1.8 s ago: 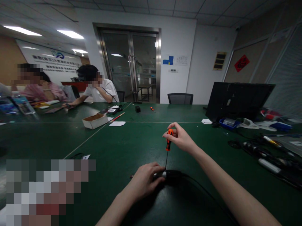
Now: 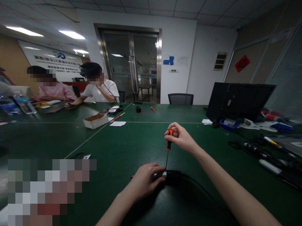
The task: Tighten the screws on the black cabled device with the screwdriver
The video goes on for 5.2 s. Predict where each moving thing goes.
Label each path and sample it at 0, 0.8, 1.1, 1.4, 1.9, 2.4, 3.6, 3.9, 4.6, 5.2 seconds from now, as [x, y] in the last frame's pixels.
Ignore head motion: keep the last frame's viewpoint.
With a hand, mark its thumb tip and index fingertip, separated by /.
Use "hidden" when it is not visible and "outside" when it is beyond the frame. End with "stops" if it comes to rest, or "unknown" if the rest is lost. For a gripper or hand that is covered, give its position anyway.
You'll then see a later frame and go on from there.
orange and black screwdriver: [169, 144] [169, 144] [166, 144] [169, 144] [167, 144] [165, 144] [168, 143] [169, 143] [169, 142] [173, 136]
right hand: [164, 138]/[168, 131] [165, 137]/[169, 130] [164, 136]/[162, 130] [164, 136]/[169, 130] [164, 138]/[165, 131] [165, 136]/[162, 129] [165, 136]/[166, 130] [165, 136]/[167, 130] [167, 135]/[167, 130] [173, 129]/[175, 126]

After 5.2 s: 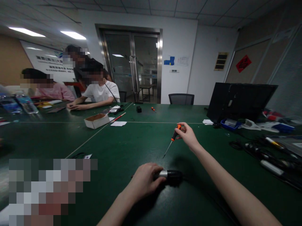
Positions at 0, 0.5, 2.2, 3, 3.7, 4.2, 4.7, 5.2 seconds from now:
orange and black screwdriver: [174, 136] [178, 140] [263, 166] [187, 161] [167, 166] [176, 165] [264, 161] hidden
black and silver cabled device: [163, 174] [163, 174] [253, 161] stops
left hand: [163, 179]/[164, 176] [163, 178]/[164, 176] [158, 169]/[161, 161] [154, 169]/[155, 162] [156, 167]/[161, 168] [159, 166]/[163, 167] [161, 167]/[164, 168] [162, 167]/[163, 168]
right hand: [174, 129]/[176, 126] [179, 134]/[181, 131] [252, 165]/[259, 171] [162, 158]/[159, 160] [160, 166]/[159, 166] [168, 163]/[165, 164] [256, 159]/[250, 160] [261, 160]/[255, 162]

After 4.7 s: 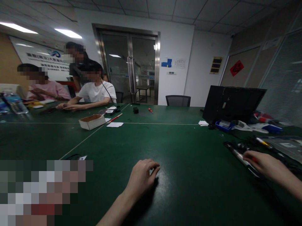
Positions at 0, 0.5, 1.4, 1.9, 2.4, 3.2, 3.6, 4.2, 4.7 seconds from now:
orange and black screwdriver: [254, 160] hidden hidden hidden hidden hidden [249, 163] [204, 169] [172, 177]
black and silver cabled device: [244, 159] [244, 159] [242, 158] [243, 158] [243, 158] [243, 159] [240, 160] [193, 167] [160, 180]
left hand: [158, 168]/[160, 168] [158, 167]/[160, 169] [158, 168]/[160, 169] [158, 168]/[160, 170] [158, 169]/[160, 170] [158, 169]/[160, 170] [158, 169]/[160, 170] [160, 171]/[162, 169] [159, 192]/[167, 170]

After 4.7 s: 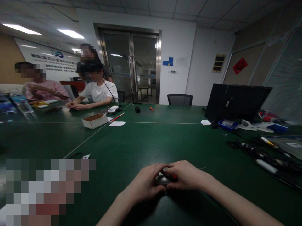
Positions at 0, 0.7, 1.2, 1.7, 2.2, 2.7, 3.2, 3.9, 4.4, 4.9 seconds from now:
orange and black screwdriver: [175, 177] [183, 173] [184, 149] [170, 153] [170, 152] [169, 153] [168, 156] stops
left hand: [162, 192]/[170, 169] [163, 183]/[164, 175] [163, 182]/[166, 179] [164, 181]/[167, 181] stops
right hand: [168, 189]/[167, 181] [174, 186]/[170, 176] [180, 152]/[176, 143] [164, 154]/[167, 145] [165, 152]/[168, 144] [163, 156]/[166, 146] [167, 161]/[159, 152] [168, 162]/[161, 155] [170, 163]/[164, 156] [165, 163]/[168, 155]

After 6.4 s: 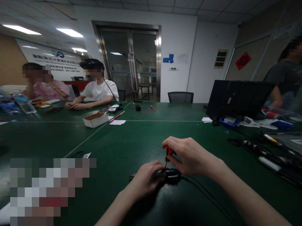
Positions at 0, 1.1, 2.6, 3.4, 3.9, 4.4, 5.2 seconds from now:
left hand: [161, 180]/[167, 177] [162, 179]/[166, 176] [161, 180]/[167, 176] [164, 173]/[168, 175] [164, 176]/[167, 177] stops

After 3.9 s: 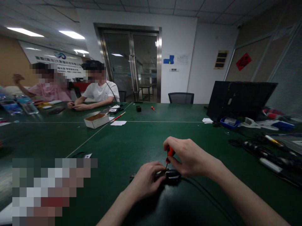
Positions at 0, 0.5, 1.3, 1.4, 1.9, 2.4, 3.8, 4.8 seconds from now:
right hand: [170, 158]/[164, 152] [168, 158]/[166, 149] [169, 156]/[164, 148] [167, 156]/[165, 148] [169, 156]/[167, 149] [171, 157]/[167, 150] [171, 154]/[167, 149] [164, 157]/[171, 151]

